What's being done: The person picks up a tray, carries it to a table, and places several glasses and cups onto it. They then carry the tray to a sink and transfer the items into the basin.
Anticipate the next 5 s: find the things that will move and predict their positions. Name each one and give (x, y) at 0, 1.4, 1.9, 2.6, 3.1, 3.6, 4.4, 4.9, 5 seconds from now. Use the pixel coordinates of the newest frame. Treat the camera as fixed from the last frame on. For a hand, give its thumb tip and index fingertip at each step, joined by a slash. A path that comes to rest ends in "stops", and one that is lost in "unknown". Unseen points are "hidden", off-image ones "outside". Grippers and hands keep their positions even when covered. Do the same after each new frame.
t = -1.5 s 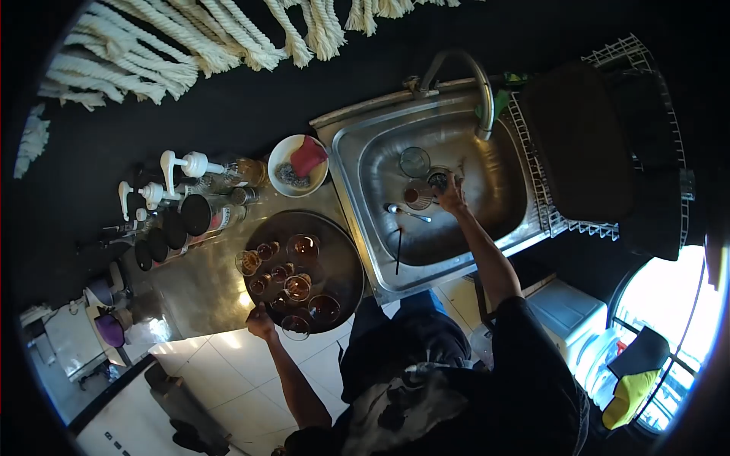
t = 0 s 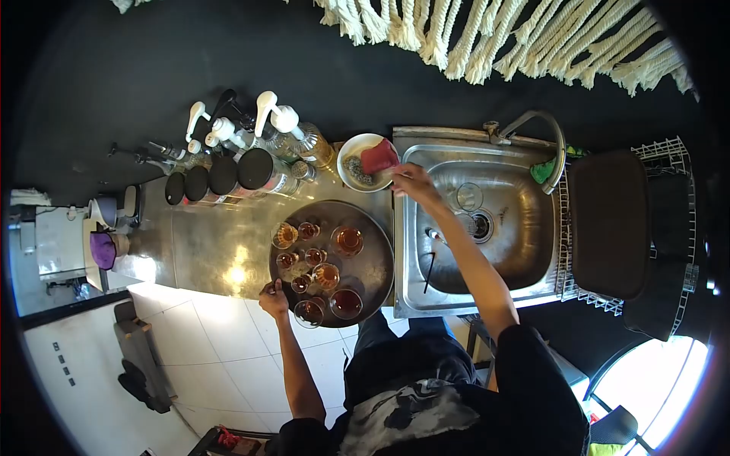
left hand: (279, 280)/(275, 285) (277, 281)/(271, 280) (274, 284)/(271, 282) (273, 283)/(268, 281) (276, 283)/(273, 283) (276, 287)/(272, 283) (440, 279)/(437, 271) (434, 281)/(433, 276) (433, 280)/(432, 276)
right hand: (391, 176)/(392, 173) (473, 222)/(474, 216) (469, 216)/(471, 218) (468, 233)/(470, 230) (495, 229)/(497, 239) (382, 162)/(393, 153) (464, 251)/(462, 246) (475, 218)/(476, 205) (475, 216)/(476, 204)

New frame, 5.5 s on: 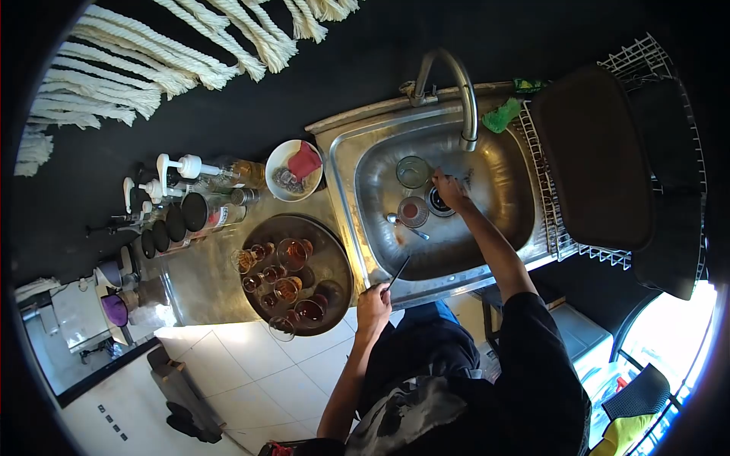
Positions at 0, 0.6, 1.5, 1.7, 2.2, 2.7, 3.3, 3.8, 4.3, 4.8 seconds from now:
black straw: (398, 272) (408, 266) (353, 288) (390, 284) (471, 407) hidden hidden hidden hidden hidden
large clear drinking glass: (308, 311) (308, 311) (308, 311) (308, 311) (308, 311) (308, 311) (308, 311) (308, 311) (358, 302) (465, 213)
tall clear drinking glass: (282, 327) (282, 327) (282, 327) (282, 327) (282, 327) (282, 327) (282, 327) (282, 327) (281, 330) (391, 263)
left hand: (389, 291)/(388, 285) (392, 286)/(392, 279) (341, 302)/(345, 294) (366, 312)/(371, 301) (445, 384)/(450, 375) (456, 424)/(459, 419) (362, 409)/(365, 401) (289, 344)/(252, 333) (296, 329)/(271, 321) (403, 275)/(383, 249)
right hand: (433, 180)/(434, 171) (439, 180)/(439, 173) (340, 236)/(342, 214) (402, 290)/(417, 274) (475, 422)/(477, 418) (437, 431)/(437, 430) (454, 372)/(459, 363) (308, 329)/(310, 302) (351, 321)/(361, 287) (460, 227)/(472, 205)

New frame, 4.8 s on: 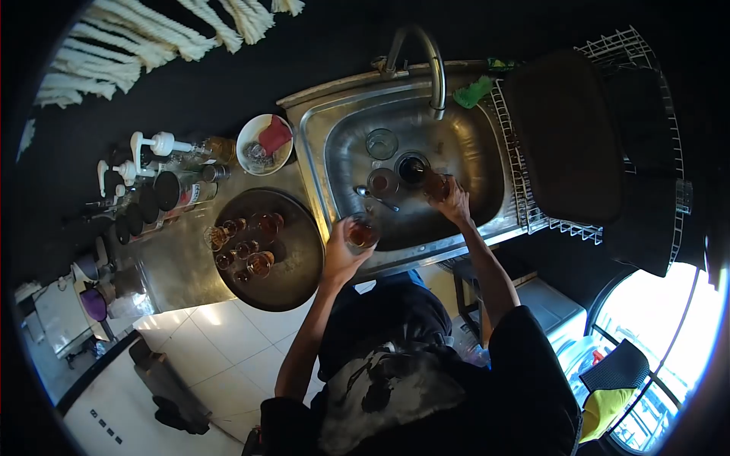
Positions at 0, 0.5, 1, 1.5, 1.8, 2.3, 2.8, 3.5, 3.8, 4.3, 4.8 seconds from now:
tall clear drinking glass: (362, 233) (390, 214) (402, 207) (416, 199) (408, 200) (415, 210) stops
wide clear drinking glass: (268, 225) (268, 225) (268, 225) (268, 225) (268, 225) (268, 225) (321, 221) (466, 152) (460, 151) (452, 164) (460, 163)
medium clear glass: (260, 263) (260, 263) (260, 263) (260, 263) (260, 263) (260, 264) (266, 270) (307, 264) (318, 263) (334, 251) (398, 228)
left hand: (374, 244)/(353, 219) (404, 227)/(387, 211) (420, 214)/(409, 212) (405, 227)/(393, 213) (309, 262)/(297, 255) (266, 273)/(232, 261) (275, 272)/(243, 260) (320, 268)/(287, 250) (329, 268)/(298, 248) (347, 260)/(314, 235) (390, 257)/(364, 218)
right hand: (429, 198)/(442, 177) (429, 191)/(445, 169) (421, 223)/(432, 205) (407, 213)/(422, 192) (400, 213)/(418, 189) (272, 249)/(268, 211) (311, 239)/(320, 206) (463, 165)/(476, 141) (458, 167)/(468, 142) (448, 171)/(463, 152) (393, 242)/(397, 217)

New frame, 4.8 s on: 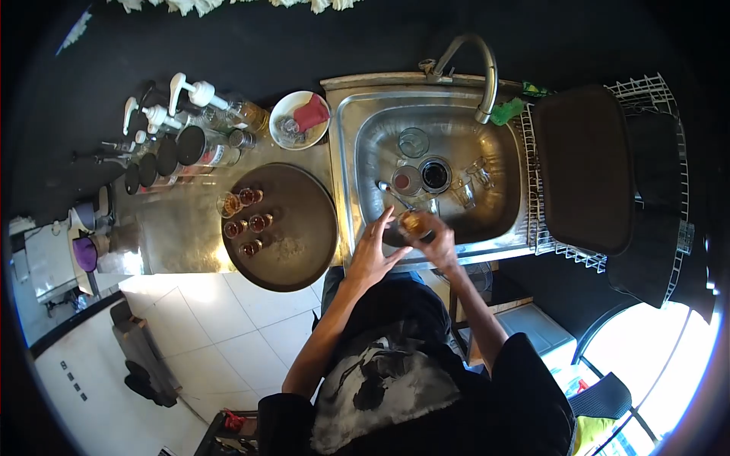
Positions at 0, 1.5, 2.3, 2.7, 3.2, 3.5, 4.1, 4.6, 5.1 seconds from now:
medium clear glass: (416, 226) (428, 210) stops
small shot glass: (252, 247) (293, 251) (412, 222) (403, 221) (398, 213) (400, 213) hidden hidden hidden
small shot glass: (259, 222) (259, 222) (259, 222) (259, 222) (261, 225) (316, 220) (400, 211) (392, 215) (389, 212)
left hand: (410, 249)/(391, 207) (307, 246)/(295, 244) (319, 236)/(300, 229) (271, 232)/(236, 236) (270, 223)/(243, 221) (330, 220)/(299, 203) (360, 226)/(335, 204) (245, 241)/(213, 250) (241, 222)/(231, 223)
right hand: (411, 238)/(419, 214) (408, 231)/(417, 211) (394, 229)/(410, 219) (391, 229)/(403, 218) (394, 223)/(399, 213) (359, 235)/(365, 205) (389, 217)/(401, 215) (381, 226)/(396, 212) (385, 222)/(398, 213)

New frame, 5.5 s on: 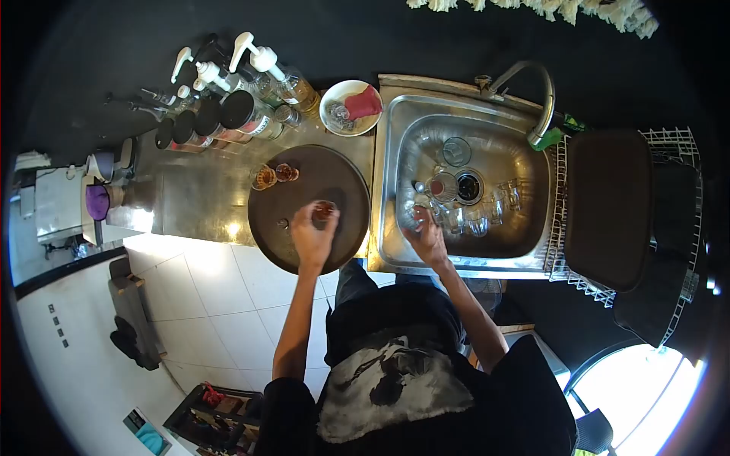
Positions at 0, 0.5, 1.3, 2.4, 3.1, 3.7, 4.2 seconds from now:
small shot glass: (323, 212) (425, 220) (422, 201) hidden hidden hidden hidden
small shot glass: (285, 172) (285, 172) (285, 172) (417, 218) (490, 216) (465, 190) (459, 188)
left hand: (335, 213)/(324, 206) (424, 232)/(410, 208) (294, 185)/(267, 171) (424, 225)/(417, 189) (323, 195)/(295, 180) (278, 179)/(241, 169) (277, 174)/(249, 160)
right hand: (405, 230)/(415, 210) (423, 236)/(426, 221) (410, 207)/(426, 201) (416, 234)/(422, 213) (476, 218)/(489, 215) (461, 195)/(470, 190) (452, 193)/(456, 179)

